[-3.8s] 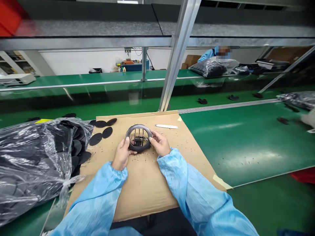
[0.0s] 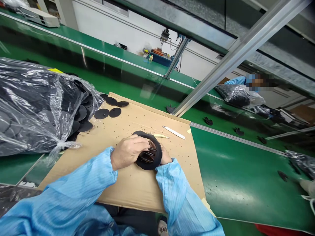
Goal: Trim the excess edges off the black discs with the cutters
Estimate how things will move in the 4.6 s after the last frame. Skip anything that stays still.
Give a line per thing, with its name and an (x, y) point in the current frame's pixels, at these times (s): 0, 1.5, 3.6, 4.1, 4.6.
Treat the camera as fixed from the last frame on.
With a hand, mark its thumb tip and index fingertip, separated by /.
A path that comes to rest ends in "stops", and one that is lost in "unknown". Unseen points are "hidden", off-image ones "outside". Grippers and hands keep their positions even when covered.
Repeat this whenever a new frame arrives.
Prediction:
round black slatted vent: (147, 151) (147, 154) (150, 160) (150, 165) (145, 151)
left hand: (146, 146)/(151, 148) (146, 148)/(150, 150) (155, 162)/(153, 140) (154, 160)/(155, 145) (144, 136)/(144, 133)

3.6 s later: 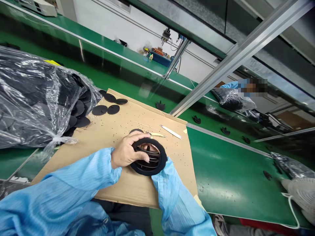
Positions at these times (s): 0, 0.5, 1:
round black slatted vent: (148, 157) (148, 161) (142, 148)
left hand: (152, 159)/(151, 137) (151, 157)/(153, 143) (142, 134)/(142, 130)

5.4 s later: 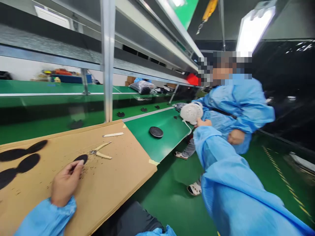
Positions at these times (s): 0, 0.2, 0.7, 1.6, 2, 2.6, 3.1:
round black slatted vent: hidden hidden hidden (81, 153) (71, 156) (71, 159) (77, 164)

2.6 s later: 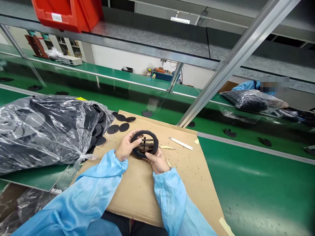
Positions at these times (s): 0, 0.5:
round black slatted vent: (145, 145) (148, 153)
left hand: (141, 140)/(140, 130) (143, 145)/(144, 135)
right hand: (146, 153)/(148, 143) (160, 146)/(151, 145)

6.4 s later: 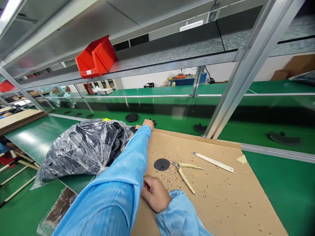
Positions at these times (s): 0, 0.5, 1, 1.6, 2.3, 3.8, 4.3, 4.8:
curved black plastic flap: hidden hidden (158, 121) (146, 155) (148, 152) (151, 152) (143, 156) (145, 157)
cream-handled cutters: (184, 171) (184, 171) (184, 171) (181, 166) (161, 162) (154, 167) stops
right hand: (139, 188)/(139, 189) (137, 190)/(137, 189) (135, 189)/(137, 186) (179, 166)/(184, 160) (157, 164)/(161, 155) (152, 170)/(154, 156) (155, 168)/(156, 158) (154, 170)/(155, 160)

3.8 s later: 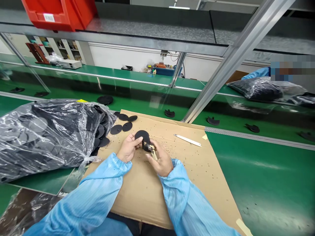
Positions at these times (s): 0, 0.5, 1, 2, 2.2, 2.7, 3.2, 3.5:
curved black plastic flap: (143, 137) (135, 142) (137, 143) (136, 142) (139, 136) (136, 132) (142, 139) (143, 141)
cream-handled cutters: (153, 151) (150, 150) (149, 151) (162, 143) (166, 142) stops
left hand: (143, 137)/(139, 132) (139, 136)/(140, 134) (140, 136)/(142, 135) (139, 135)/(140, 134) (138, 134)/(136, 133) (140, 136)/(136, 132) (150, 145)/(148, 138) (150, 145)/(150, 140)
right hand: (148, 154)/(149, 141) (148, 152)/(148, 142) (146, 153)/(146, 144) (157, 144)/(158, 138) (162, 143)/(166, 136) (152, 146)/(150, 148) (156, 144)/(155, 148) (152, 145)/(154, 146)

